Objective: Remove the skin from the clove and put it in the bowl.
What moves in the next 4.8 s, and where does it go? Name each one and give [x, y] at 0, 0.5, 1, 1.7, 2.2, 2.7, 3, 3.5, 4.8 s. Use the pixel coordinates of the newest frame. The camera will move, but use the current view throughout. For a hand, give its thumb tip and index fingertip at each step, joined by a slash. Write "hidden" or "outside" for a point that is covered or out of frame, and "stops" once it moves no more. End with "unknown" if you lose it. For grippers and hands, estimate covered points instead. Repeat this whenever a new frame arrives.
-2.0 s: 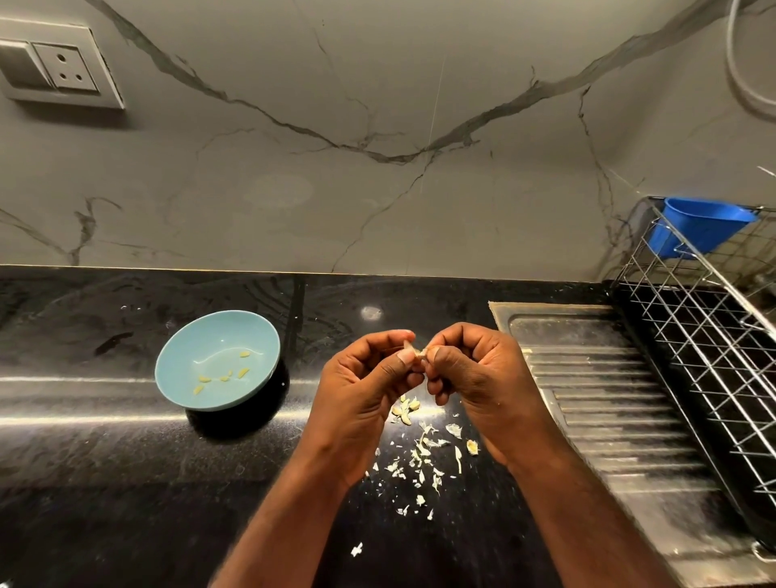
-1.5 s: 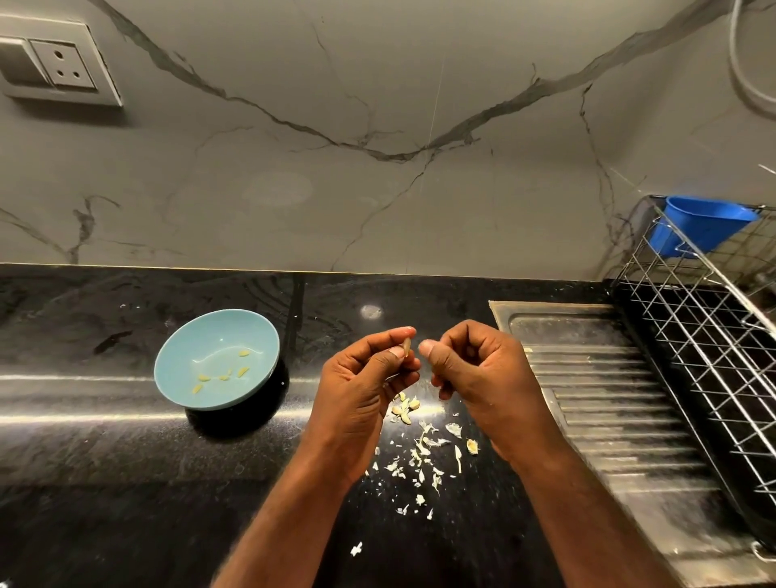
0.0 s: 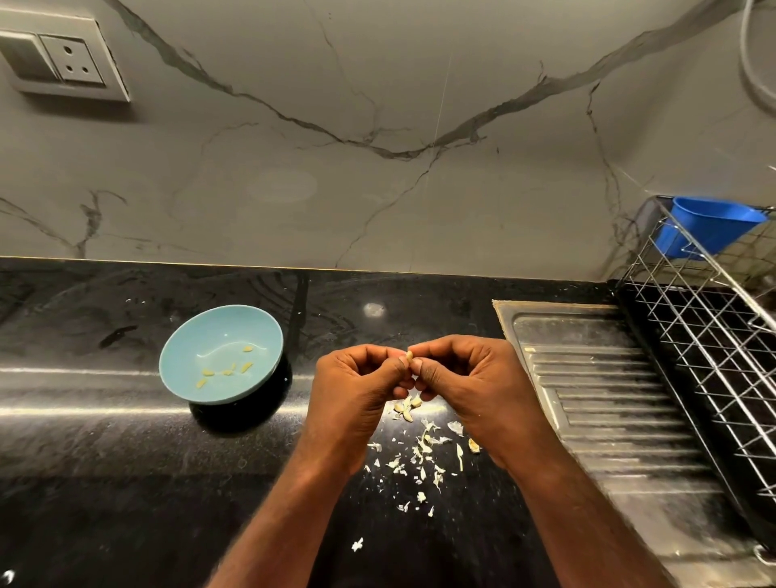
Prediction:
left hand: [409, 359]/[411, 364] [409, 359]/[416, 361] [410, 362]/[412, 365] [416, 359]/[416, 362] [410, 355]/[402, 361] [419, 360]/[420, 358] [415, 364]/[414, 365] [413, 367]/[415, 370] [418, 369]/[425, 379]
right hand: [413, 362]/[408, 353] [418, 362]/[411, 352] [413, 365]/[409, 355] [415, 358]/[415, 354] [427, 355]/[427, 343] [430, 358]/[424, 344] [422, 366]/[416, 351] [422, 368]/[416, 352] [432, 367]/[422, 356]

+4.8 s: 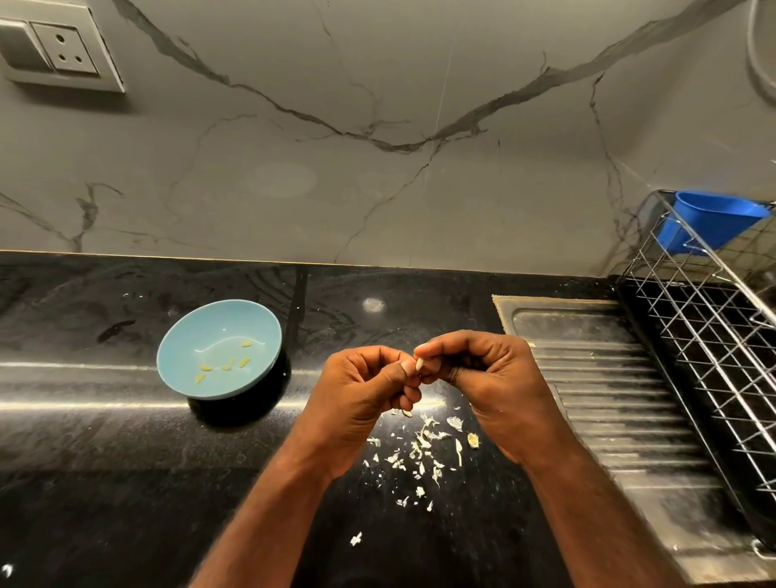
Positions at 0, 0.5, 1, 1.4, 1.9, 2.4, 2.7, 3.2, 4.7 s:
left hand: [417, 365]/[424, 375] [418, 365]/[424, 374] [417, 366]/[424, 374] [414, 360]/[424, 366] [415, 366]/[418, 361] [413, 358]/[419, 356] [411, 360]/[415, 358] [405, 361]/[409, 360] [411, 361]/[410, 362]
right hand: [431, 363]/[422, 352] [436, 362]/[420, 352] [430, 365]/[417, 354] [427, 363]/[423, 347] [433, 359]/[424, 349] [425, 357]/[417, 351] [415, 361]/[412, 356] [413, 364]/[410, 359] [424, 363]/[417, 355]

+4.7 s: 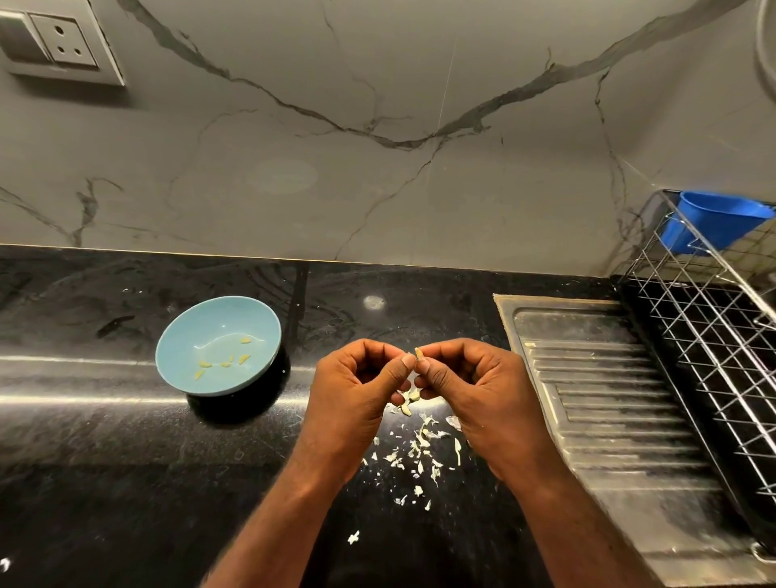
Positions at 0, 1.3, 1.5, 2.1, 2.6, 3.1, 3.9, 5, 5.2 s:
left hand: [410, 360]/[409, 361] [417, 367]/[424, 364] [414, 364]/[424, 365] [420, 361]/[424, 366] [389, 358]/[397, 369] [415, 367]/[427, 363] [413, 368]/[419, 370] [408, 368]/[413, 377] [395, 364]/[404, 374]
right hand: [423, 363]/[416, 354] [428, 363]/[423, 349] [428, 364]/[423, 350] [421, 364]/[410, 345] [430, 361]/[428, 333] [424, 370]/[422, 354] [417, 377]/[415, 359] [416, 374]/[414, 354] [425, 367]/[423, 349]

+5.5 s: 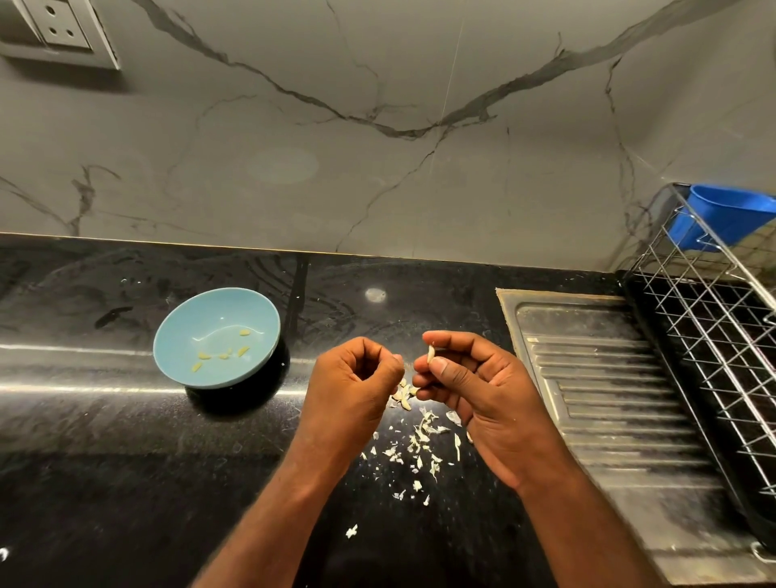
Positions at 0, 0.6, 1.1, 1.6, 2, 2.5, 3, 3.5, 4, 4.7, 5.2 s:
small garlic clove: [430, 353] [430, 359] [421, 362] [423, 359] [421, 359] [421, 358] [416, 361] [414, 363] [413, 364] [395, 375] [377, 398]
left hand: [398, 355]/[396, 374] [417, 362]/[406, 370] [416, 363]/[421, 361] [428, 367]/[431, 354] [421, 367]/[426, 351] [419, 367]/[424, 350] [411, 364]/[422, 355] [411, 364]/[420, 361] [409, 361]/[419, 355] [398, 370]/[400, 356] [388, 392]/[404, 372]
right hand: [436, 364]/[426, 338] [438, 369]/[423, 347] [426, 368]/[418, 356] [425, 360]/[421, 362] [423, 360]/[420, 366] [418, 355]/[422, 363] [415, 358]/[420, 369] [412, 361]/[420, 367] [413, 358]/[421, 362] [438, 353]/[425, 378] [413, 375]/[411, 372]

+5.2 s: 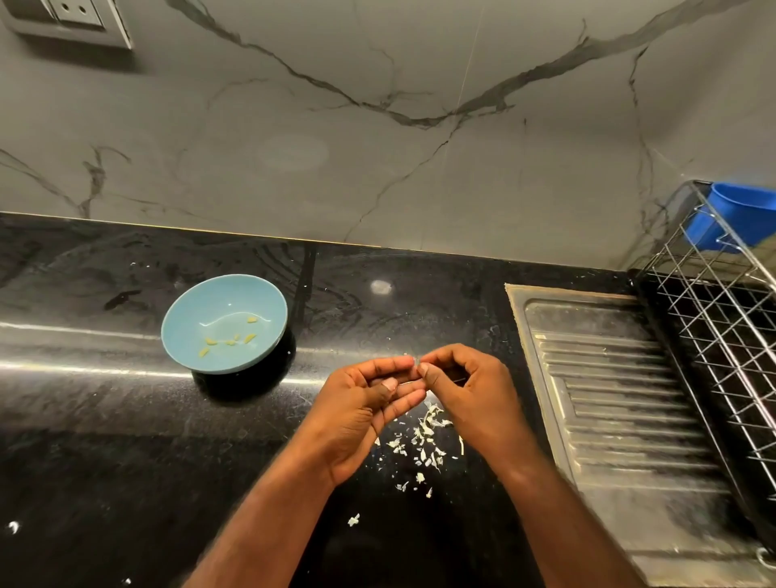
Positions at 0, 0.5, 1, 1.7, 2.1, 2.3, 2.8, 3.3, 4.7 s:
small garlic clove: [383, 389] [367, 408] [345, 400] [265, 343] stops
small garlic clove: hidden hidden hidden hidden hidden hidden [389, 371] [385, 378] [368, 386]
left hand: [395, 384]/[412, 364] [336, 349]/[382, 366] [270, 350]/[341, 358] [300, 375]/[319, 374] [361, 361]/[399, 381] [379, 366]/[383, 379] [385, 375]/[374, 355] [381, 377]/[381, 373] [357, 390]/[366, 384]
right hand: [421, 368]/[419, 365] [434, 392]/[434, 391] [345, 405]/[344, 403] [276, 319]/[267, 318] [404, 415]/[400, 396] [432, 404]/[440, 408] [400, 368]/[393, 364] [404, 373]/[391, 374] [381, 391]/[398, 385]

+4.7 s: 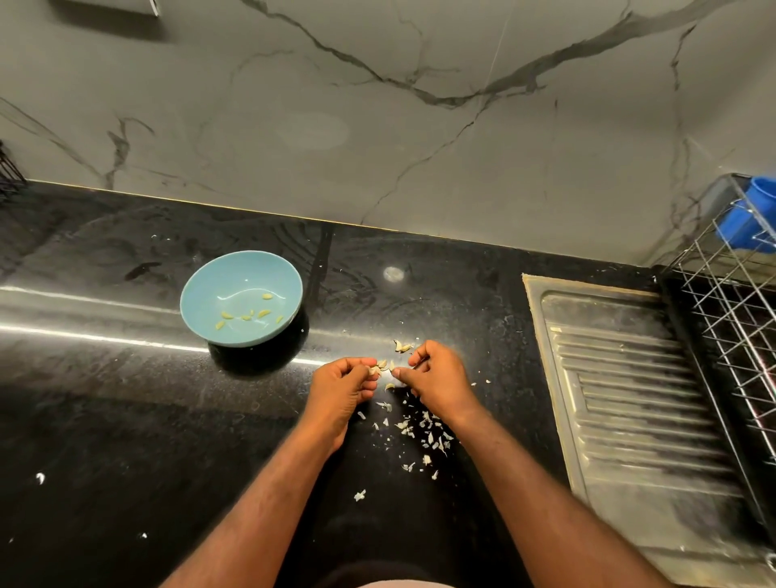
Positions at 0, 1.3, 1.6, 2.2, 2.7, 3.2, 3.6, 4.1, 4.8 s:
small garlic clove: [380, 367] [416, 359] [428, 357] [420, 353] [422, 350] [445, 350] [441, 353] [436, 351] [442, 343]
left hand: [369, 371]/[377, 366] [419, 361]/[411, 348] [427, 357]/[428, 356] [416, 353]/[417, 360] [420, 354]/[420, 358] [434, 369]/[426, 371] [446, 353]/[446, 357] [437, 352]/[439, 356] [435, 344]/[442, 350]
right hand: [392, 373]/[409, 368] [418, 364]/[417, 363] [428, 356]/[428, 363] [425, 351]/[427, 348] [427, 351]/[420, 351] [450, 352]/[438, 346] [446, 354]/[434, 349] [438, 356]/[430, 336] [442, 348]/[445, 340]

